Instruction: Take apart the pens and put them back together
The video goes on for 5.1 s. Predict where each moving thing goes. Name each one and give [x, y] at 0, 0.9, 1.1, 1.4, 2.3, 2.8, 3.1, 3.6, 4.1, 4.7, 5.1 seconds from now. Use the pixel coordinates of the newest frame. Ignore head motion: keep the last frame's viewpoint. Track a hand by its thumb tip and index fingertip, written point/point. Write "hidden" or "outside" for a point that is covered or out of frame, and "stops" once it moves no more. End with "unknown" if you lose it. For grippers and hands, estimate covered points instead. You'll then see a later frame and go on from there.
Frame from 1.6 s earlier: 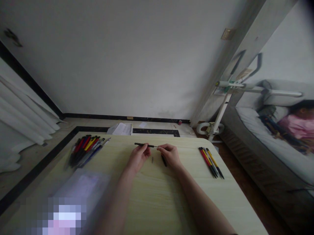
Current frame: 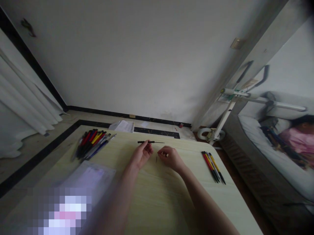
small metal pen spring: [156, 159] hidden hidden hidden [170, 150] [173, 150] stops
right hand: [161, 155]/[158, 155] [157, 162]/[159, 164] [157, 162]/[159, 164] [157, 162]/[158, 164] [174, 149]/[173, 150] [177, 150]/[177, 151] [178, 149]/[177, 150] [176, 150]/[176, 150] stops

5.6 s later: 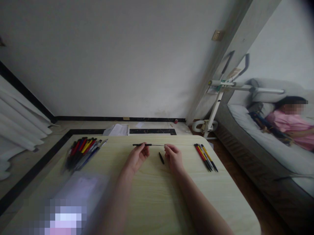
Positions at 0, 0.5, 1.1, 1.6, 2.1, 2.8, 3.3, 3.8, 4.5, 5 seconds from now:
right hand: [166, 148]/[165, 146] [166, 147]/[165, 146] [166, 147]/[166, 147] [165, 148]/[165, 147] [165, 148]/[164, 148] [164, 149]/[163, 149] [164, 148]/[163, 149] [163, 149]/[162, 150] [164, 149]/[165, 151] [161, 154]/[160, 153]

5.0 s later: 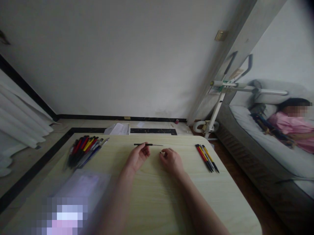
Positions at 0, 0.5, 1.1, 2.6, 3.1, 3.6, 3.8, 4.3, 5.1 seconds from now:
black pen tip section: [163, 155] [162, 155] [164, 154] [167, 147] stops
right hand: [162, 154]/[162, 152] [161, 155]/[161, 155] [163, 154]/[162, 154] [171, 145]/[171, 146] stops

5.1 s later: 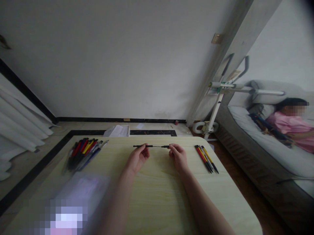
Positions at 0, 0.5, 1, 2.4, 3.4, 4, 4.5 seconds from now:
black pen tip section: [166, 146] [164, 147] [163, 148] [160, 149] stops
right hand: [172, 147]/[170, 146] [169, 148]/[169, 147] [168, 148]/[168, 147] [165, 150]/[164, 149] stops

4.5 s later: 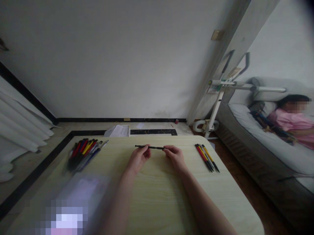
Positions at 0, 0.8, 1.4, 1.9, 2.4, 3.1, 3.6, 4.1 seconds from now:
right hand: [165, 150]/[164, 148] [165, 150]/[164, 148] [164, 150]/[163, 149] [165, 150]/[163, 151] [165, 149]/[163, 153] [165, 149]/[163, 154] stops

